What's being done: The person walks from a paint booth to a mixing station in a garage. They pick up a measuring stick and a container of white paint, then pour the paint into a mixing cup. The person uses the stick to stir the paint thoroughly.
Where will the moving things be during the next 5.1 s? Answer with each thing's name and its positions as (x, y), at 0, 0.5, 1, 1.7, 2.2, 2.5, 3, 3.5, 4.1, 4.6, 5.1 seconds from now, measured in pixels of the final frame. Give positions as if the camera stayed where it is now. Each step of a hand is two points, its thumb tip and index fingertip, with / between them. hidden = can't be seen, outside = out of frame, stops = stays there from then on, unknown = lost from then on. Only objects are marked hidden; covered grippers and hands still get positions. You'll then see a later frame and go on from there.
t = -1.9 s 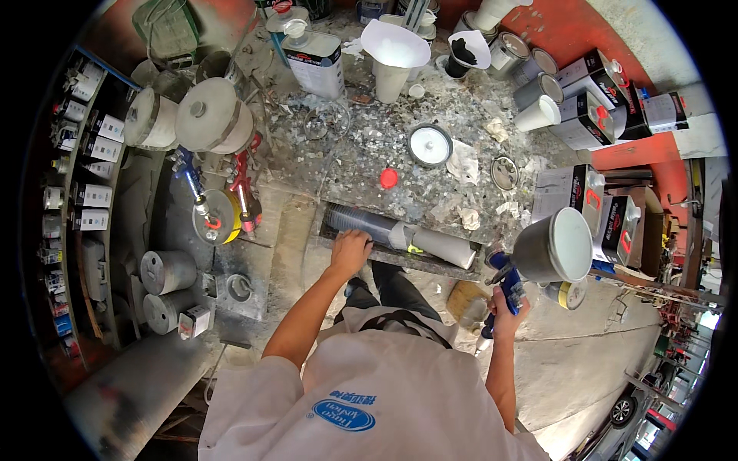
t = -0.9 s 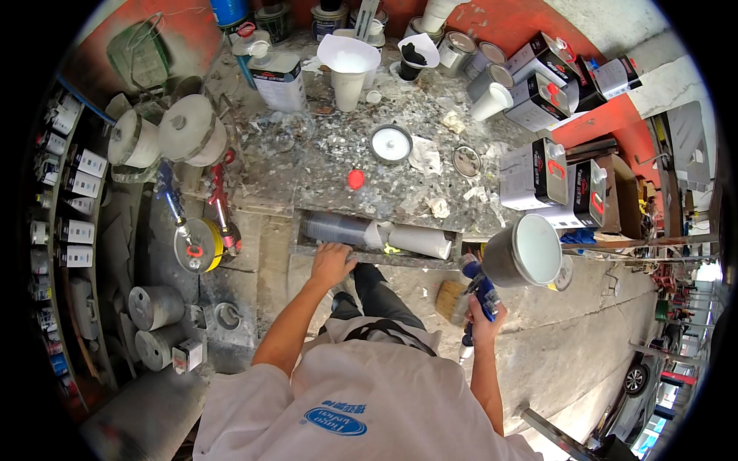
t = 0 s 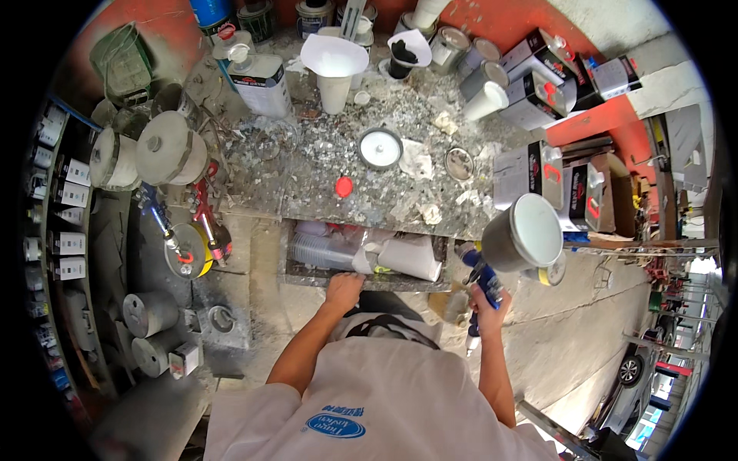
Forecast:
blue spray gun with grey cup: (505, 247) (508, 226) (508, 192) (422, 81) (418, 66) (419, 60) (408, 34) outside outside (403, 4) outside
left hand: (356, 289)/(358, 283) (322, 274)/(320, 267) (328, 268)/(319, 257) (330, 274)/(326, 272) (333, 272)/(329, 272) (333, 270)/(329, 271) (331, 273)/(327, 273) (327, 263)/(321, 257) (336, 257)/(331, 251) (327, 258)/(322, 253) (317, 262)/(311, 258)
right hand: (474, 287)/(476, 286) (478, 268)/(480, 272) (480, 245)/(482, 250) (459, 153)/(460, 119) (474, 123)/(465, 89) (482, 112)/(469, 79) (488, 70)/(456, 34) (431, 17)/(436, 19) (420, 28)/(428, 25) (425, 29)/(425, 24) (424, 28)/(422, 18)

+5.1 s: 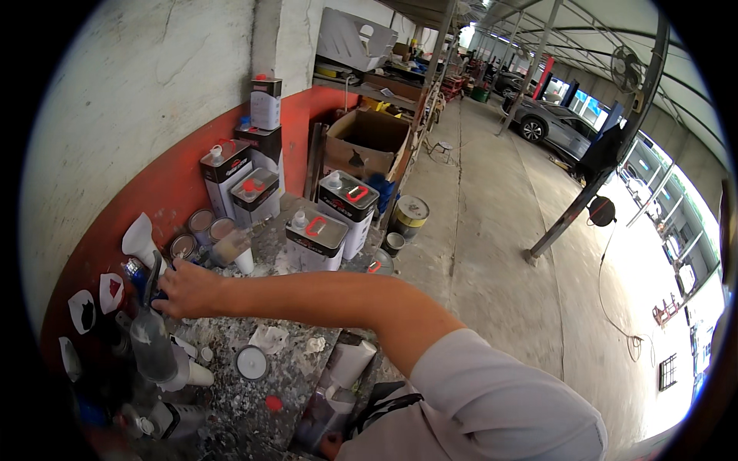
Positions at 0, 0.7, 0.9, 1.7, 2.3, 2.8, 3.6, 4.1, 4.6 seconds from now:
blue spray gun with grey cup: (148, 332) (179, 320) (209, 352) (221, 440) stops
workbench drawer: (337, 394) (349, 397) (352, 394) (355, 395) (339, 386) stops
clear plastic mixing cup: hidden hidden hidden hidden hidden hidden (332, 402) (338, 396) (290, 402)
left hand: (336, 431)/(331, 434) (347, 435)/(342, 437) (351, 433)/(347, 434) (370, 441)/(349, 438) (348, 442)/(337, 438) (343, 437)/(323, 419) (333, 428)/(313, 415) (354, 404)/(336, 395) (302, 404)/(278, 390)
right hand: (171, 307)/(162, 301) (249, 329)/(232, 303) (271, 363)/(263, 352) (273, 456)/(258, 432) (325, 436)/(313, 430) (356, 405)/(344, 399) (350, 388)/(351, 376) (350, 372)/(348, 394) (309, 384)/(313, 401)

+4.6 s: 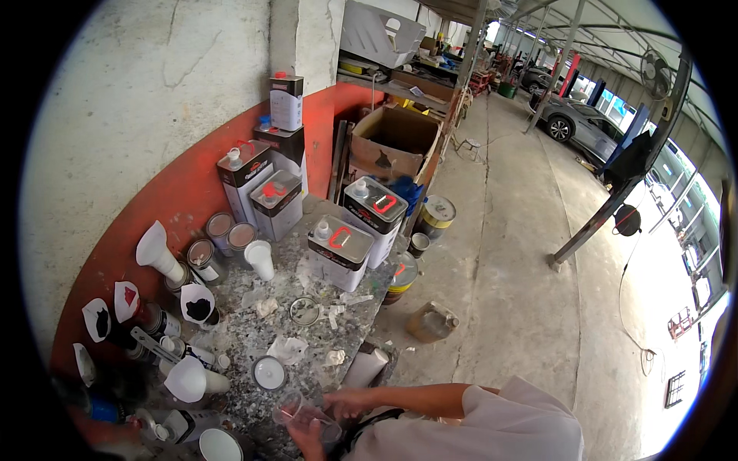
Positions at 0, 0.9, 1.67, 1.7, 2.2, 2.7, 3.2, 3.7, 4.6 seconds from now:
clear plastic mixing cup: (304, 416) (315, 409) (288, 370) (288, 369) (293, 373) (292, 368) (282, 399) (240, 400) (239, 398)
metal measuring stick: (155, 347) (155, 347) (155, 347) (155, 347) (155, 347) (155, 347) (155, 347) (155, 350) (115, 325)
left hand: (316, 419)/(293, 402) (286, 409)/(296, 397) (325, 376)/(282, 372) (324, 375)/(282, 372) (328, 374)/(286, 373) (326, 368)/(288, 364) (314, 389)/(279, 393) (256, 380)/(220, 380) (252, 377)/(217, 381)
right hand: (324, 396)/(327, 411) (337, 359)/(332, 365) (325, 313)/(323, 318) (322, 310)/(320, 314) (306, 296)/(304, 296) (283, 299)/(282, 302) (187, 342)/(180, 333) (158, 345)/(164, 336) (106, 286)/(111, 285)

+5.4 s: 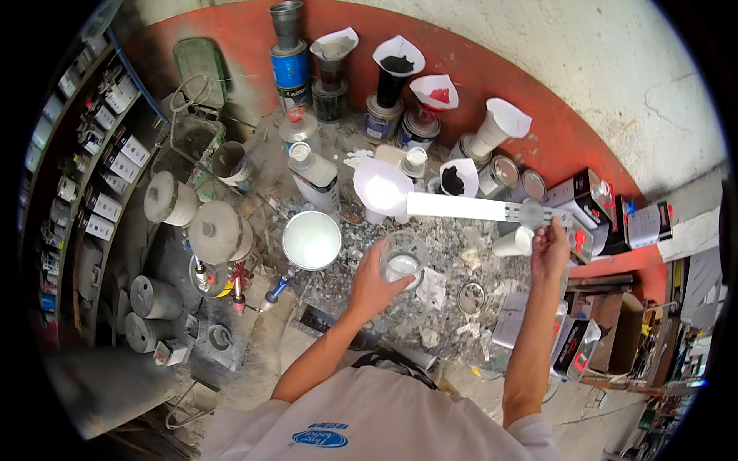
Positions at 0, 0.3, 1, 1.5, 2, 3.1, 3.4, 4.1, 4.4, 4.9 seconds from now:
clear plastic mixing cup: (402, 258) (429, 271) (454, 295) (494, 294) (481, 281) (482, 281) (482, 281) hidden hidden hidden
metal measuring stick: (487, 211) (524, 252) (461, 250) (532, 295) (543, 314) (539, 321) (543, 317) (593, 319) (572, 316) (561, 308)
cup of white paint: (515, 242) (515, 242) (515, 242) (515, 242) (515, 242) (514, 241) (516, 226) (458, 278) (475, 301) (469, 305)
left hand: (408, 280)/(386, 241) (423, 293)/(416, 250) (428, 323)/(425, 276) (456, 313)/(473, 279) (451, 303)/(458, 266) (507, 259)/(507, 230) (510, 248)/(508, 209) (455, 304)/(448, 250) (471, 331)/(474, 272) (467, 335)/(469, 276)
right hand: (558, 218)/(551, 221) (579, 245)/(573, 243) (497, 268)/(509, 266) (511, 303)/(515, 289) (537, 314)/(533, 313) (529, 322)/(524, 322) (542, 320)/(538, 319) (614, 328)/(607, 321) (542, 313)/(542, 309) (529, 309)/(527, 307)

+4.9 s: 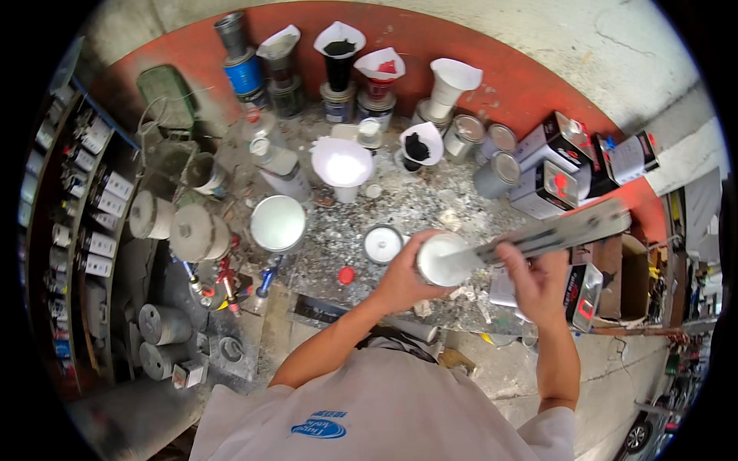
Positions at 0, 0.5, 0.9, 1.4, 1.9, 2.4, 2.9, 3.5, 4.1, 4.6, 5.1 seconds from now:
metal measuring stick: (533, 240) (530, 256) (551, 231) (568, 251) (575, 226) (568, 218) (562, 211) (539, 202) (535, 208) (539, 201) (546, 190)
cup of white paint: (444, 260) (453, 263) (452, 261) (462, 275) (463, 265) (458, 251) (451, 243) (449, 251) (456, 236) (462, 229) (463, 233)
left hand: (451, 293)/(440, 232) (456, 296)/(449, 232) (454, 297)/(446, 231) (446, 310)/(467, 244) (456, 300)/(457, 235) (456, 283)/(451, 223) (450, 276)/(443, 216) (443, 288)/(444, 225) (455, 269)/(448, 212) (457, 260)/(452, 204) (447, 269)/(455, 208)
right hand: (503, 251)/(501, 250) (492, 262)/(493, 256) (521, 241)/(518, 238) (507, 266)/(509, 250) (526, 240)/(527, 242) (529, 224)/(524, 230) (521, 217)/(521, 224) (488, 230)/(492, 223) (501, 218)/(505, 222) (498, 212)/(502, 219) (499, 207)/(502, 202)

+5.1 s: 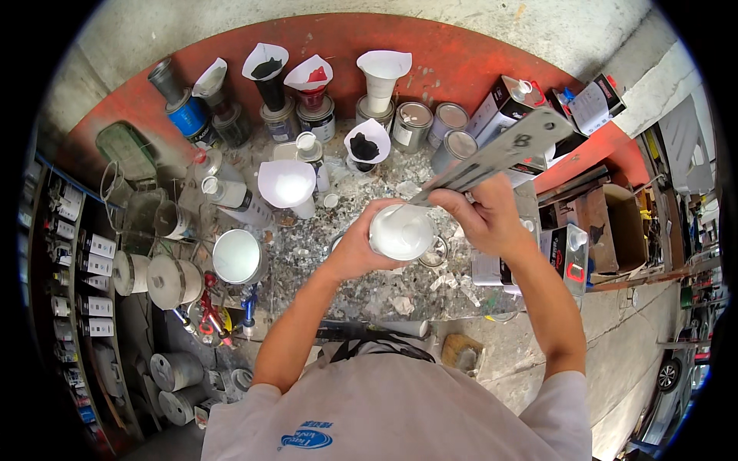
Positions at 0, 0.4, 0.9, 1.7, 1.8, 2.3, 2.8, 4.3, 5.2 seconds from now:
metal measuring stick: (482, 165) (475, 156) (453, 178) (524, 177) (535, 181) (523, 199) (496, 206) stops
cup of white paint: (401, 232) (394, 221) (398, 223) (400, 217) (398, 216) (396, 215) (401, 220) (414, 216) (407, 208)
left hand: (406, 267)/(400, 203) (415, 250)/(388, 194) (411, 249)/(392, 197) (410, 243)/(396, 195) (409, 242)/(395, 195) (401, 238)/(393, 194) (400, 241)/(402, 199) (404, 237)/(417, 195) (402, 236)/(410, 189)
right hand: (431, 197)/(435, 190) (439, 180)/(446, 187) (434, 189)/(443, 199) (520, 171)/(514, 179) (534, 177)/(528, 181) (515, 195)/(511, 206) (484, 204)/(488, 215) stops

